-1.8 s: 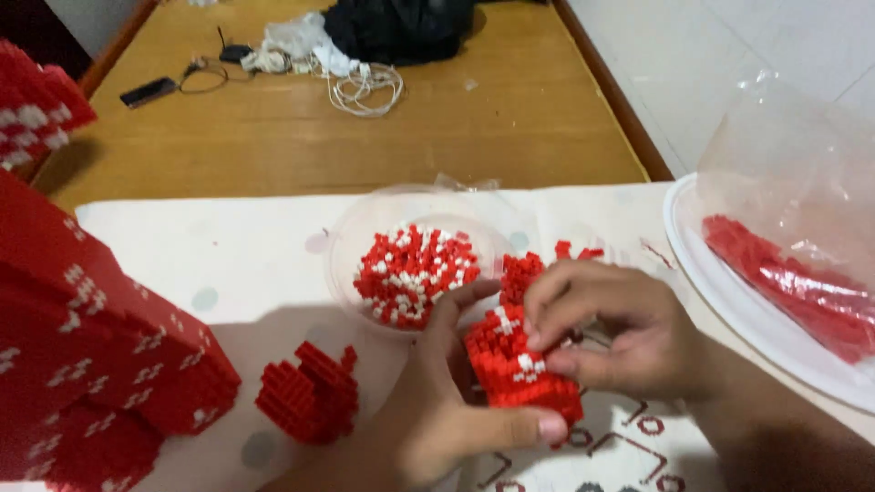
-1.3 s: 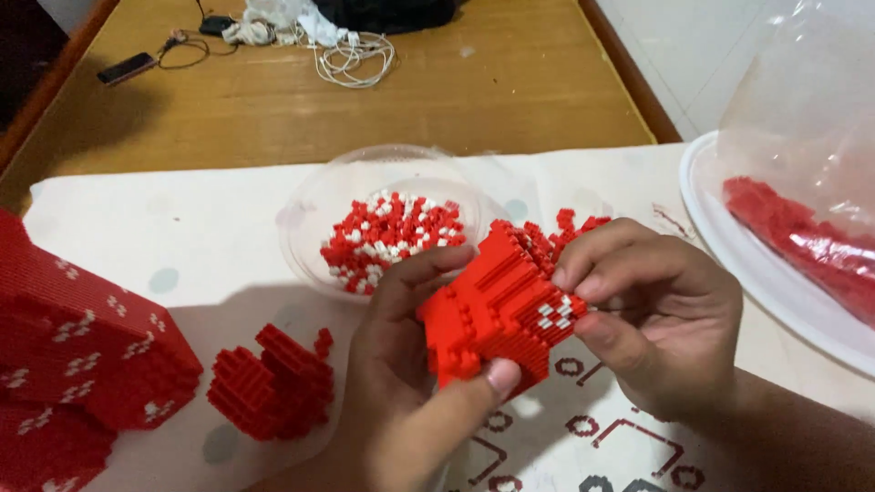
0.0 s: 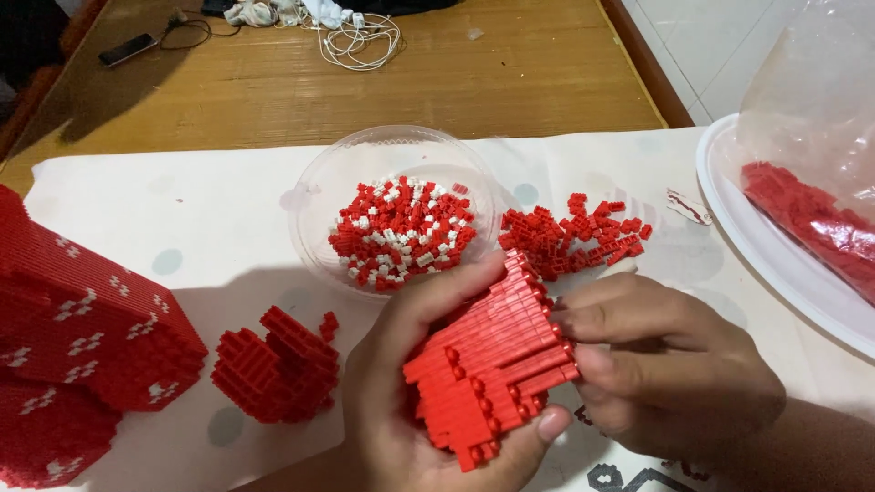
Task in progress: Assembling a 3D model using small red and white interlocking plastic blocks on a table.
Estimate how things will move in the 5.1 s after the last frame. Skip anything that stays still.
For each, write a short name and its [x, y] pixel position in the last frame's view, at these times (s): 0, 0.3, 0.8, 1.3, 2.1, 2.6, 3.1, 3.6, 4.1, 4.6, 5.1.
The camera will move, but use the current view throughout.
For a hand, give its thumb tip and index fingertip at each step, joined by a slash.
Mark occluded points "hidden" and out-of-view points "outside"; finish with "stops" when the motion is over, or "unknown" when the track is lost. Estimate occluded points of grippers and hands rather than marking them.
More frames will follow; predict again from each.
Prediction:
hollow red and white block assembly: [492, 359] [496, 372] [478, 363] [490, 343] [553, 378] [533, 357] [529, 382] [522, 396] [514, 390] [512, 381] [505, 378]
tiny red block: hidden hidden hidden hidden hidden hidden hidden [580, 373] [561, 357] [558, 353] [547, 345]
left hand: [549, 419]/[486, 269] [557, 420]/[491, 284] [534, 419]/[472, 272] [507, 455]/[484, 260] [520, 451]/[547, 257] [564, 445]/[565, 297] [573, 488]/[553, 323] [584, 473]/[541, 325] [563, 442]/[541, 306] [568, 432]/[530, 314] [558, 416]/[524, 307]
right hand: [570, 372]/[590, 366] [574, 389]/[590, 383] [557, 393]/[560, 368] [567, 359]/[599, 316] [635, 338]/[651, 305] [605, 354]/[591, 340] [599, 380]/[593, 368] [611, 370]/[594, 313] [587, 373]/[580, 354] [573, 369]/[575, 348] [569, 368]/[566, 326]

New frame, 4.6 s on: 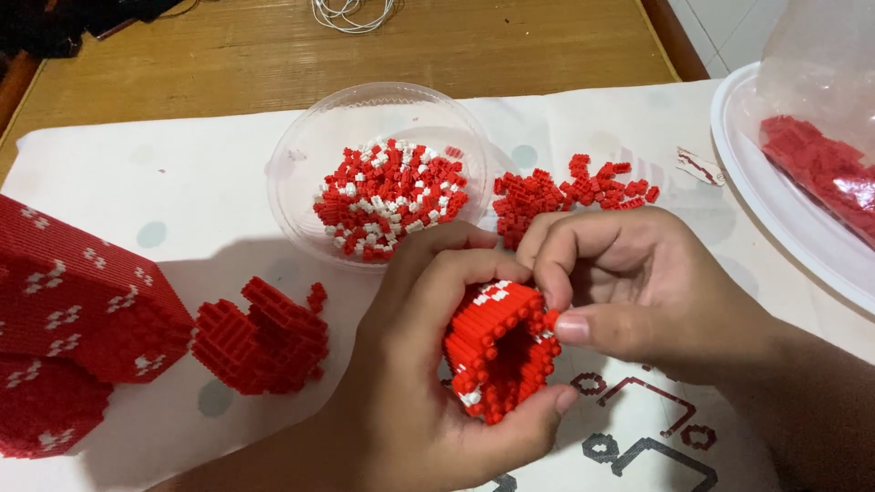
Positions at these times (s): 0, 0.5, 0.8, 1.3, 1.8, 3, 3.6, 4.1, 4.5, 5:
hollow red and white block assembly: [499, 348] [490, 345] [492, 345] [487, 361] [485, 362] [473, 390] [442, 402] [459, 391] [500, 382] [523, 297]
tiny red block: [551, 320] [541, 312] [549, 315] [539, 335] [533, 343] [586, 230] hidden hidden hidden hidden
left hand: [558, 401]/[518, 277] [546, 384]/[510, 269] [514, 374]/[517, 276] [452, 324]/[522, 296] [445, 315]/[520, 302] [425, 286]/[515, 353] [434, 255]/[498, 377] [448, 259]/[524, 326] [458, 269]/[543, 308] [450, 247]/[556, 256]
right hand: [566, 336]/[570, 315] [564, 337]/[561, 292] [567, 340]/[570, 300] [558, 362]/[552, 326] [549, 357]/[545, 328] [603, 234]/[589, 225] [532, 325]/[542, 312] [513, 298]/[525, 318] [562, 411]/[495, 305] [565, 338]/[572, 287]

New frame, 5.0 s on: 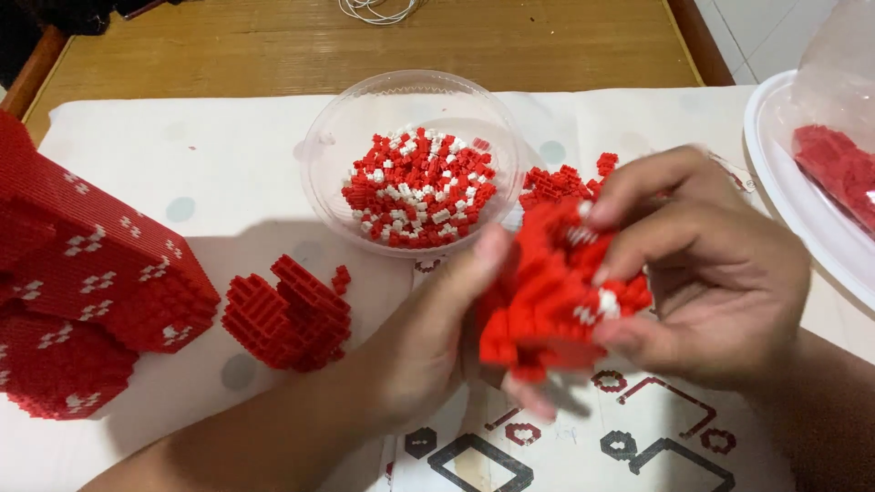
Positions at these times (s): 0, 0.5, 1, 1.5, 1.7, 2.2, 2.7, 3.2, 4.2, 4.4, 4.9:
hollow red and white block assembly: [558, 287] [528, 261] [518, 271] [528, 266] [552, 261] [553, 268] [520, 254] [518, 290] [477, 273] [483, 312] [467, 338]
left hand: [493, 232]/[591, 249] [548, 338]/[525, 192] [565, 358]/[503, 179] [556, 357]/[516, 185] [519, 313]/[526, 217] [518, 317]/[543, 243] [500, 340]/[542, 198] [541, 387]/[541, 238] [506, 329]/[497, 200] [437, 233]/[522, 240] [421, 253]/[515, 276]
right hand: [597, 329]/[607, 280] [582, 338]/[587, 297] [569, 330]/[579, 323] [582, 364]/[557, 303] [593, 372]/[565, 297] [610, 375]/[586, 277] [558, 346]/[556, 310] [579, 250]/[574, 214] [614, 291]/[626, 264] [634, 277]/[641, 248] [609, 285]/[619, 271]

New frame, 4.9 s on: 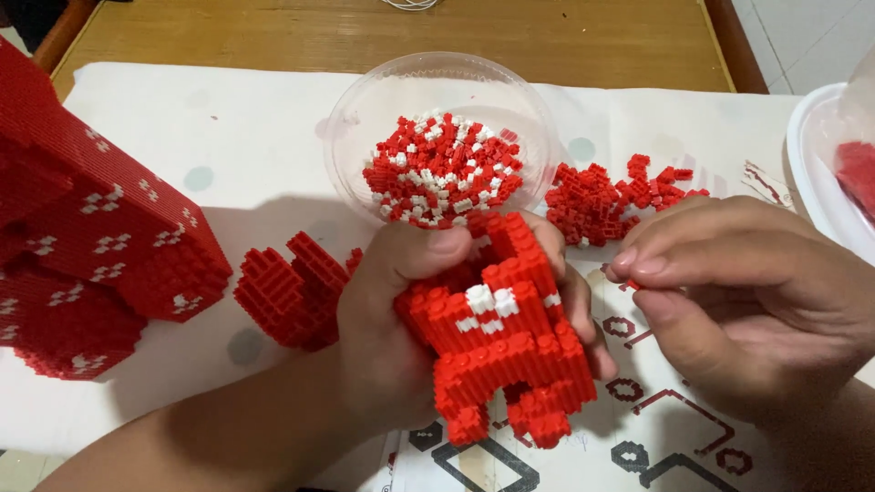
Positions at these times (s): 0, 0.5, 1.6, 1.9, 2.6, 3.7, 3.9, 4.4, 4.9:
hollow red and white block assembly: [498, 332] [507, 337] [532, 360] [531, 364] [542, 324] [522, 330] stops
tiny red block: [634, 283] [628, 278] hidden hidden [641, 303] [584, 372] [583, 368] stops
left hand: [454, 239]/[555, 271] [469, 234]/[566, 295] [503, 250]/[571, 303] [507, 249]/[603, 314] [512, 302]/[582, 257] [510, 348]/[559, 289] [522, 352]/[561, 286] stops
right hand: [640, 292]/[654, 277] [633, 290]/[648, 268] [626, 327]/[590, 299] [623, 354]/[587, 306] [642, 331]/[658, 296] [587, 392]/[598, 370] [586, 381]/[602, 361] [601, 401]/[622, 329] [597, 396]/[615, 320]

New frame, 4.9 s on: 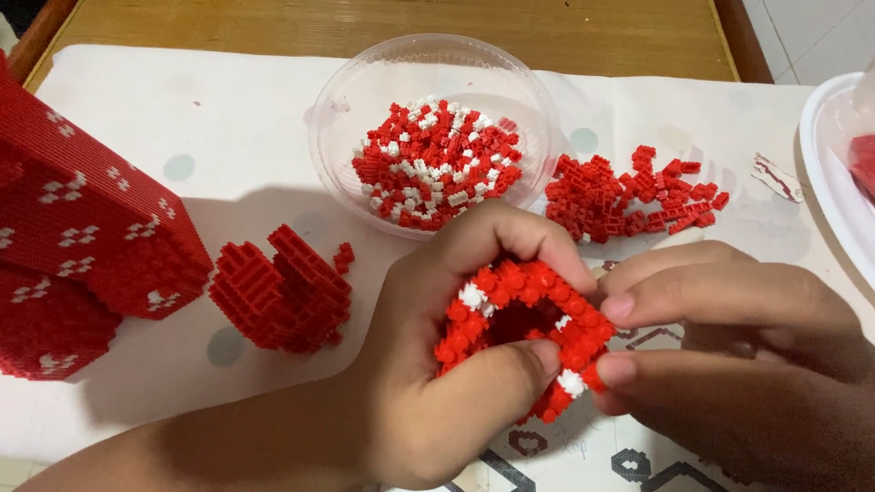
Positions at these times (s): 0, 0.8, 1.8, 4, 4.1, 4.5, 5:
hollow red and white block assembly: [525, 336] [526, 331] [515, 318] [514, 321] [512, 320] [513, 321] [517, 327]
tiny red block: [595, 379] [590, 369] [572, 348] hidden hidden hidden hidden
left hand: [526, 364]/[570, 295] [522, 354]/[569, 291] [514, 337]/[556, 287] [508, 345]/[558, 291] stops
right hand: [602, 410]/[622, 328] [612, 402]/[625, 308] [600, 376]/[578, 332] unknown

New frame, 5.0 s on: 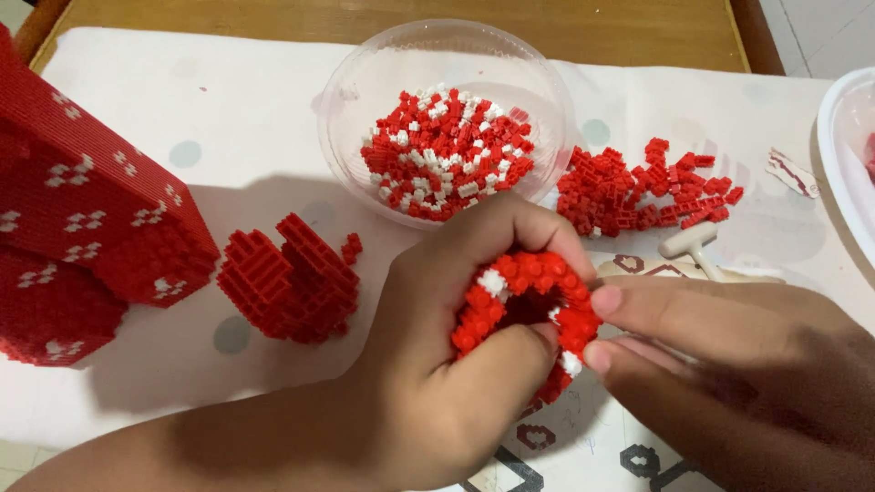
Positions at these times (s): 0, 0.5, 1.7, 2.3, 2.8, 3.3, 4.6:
hollow red and white block assembly: [528, 320] [525, 334] [523, 325] [523, 306] [521, 294] stops
tiny red block: hidden [587, 361] [580, 342] [579, 328] [572, 316] stops
left hand: [523, 338]/[571, 289] [527, 345]/[570, 289] [524, 342]/[565, 278] [520, 323]/[556, 259] [521, 307]/[552, 245] [525, 311]/[556, 245] [520, 314]/[551, 259]
right hand: [605, 388]/[630, 316] [605, 393]/[612, 360] [592, 361]/[596, 334] [597, 338]/[595, 328] [588, 320]/[588, 316] [590, 320]/[590, 315] [596, 325]/[591, 319]

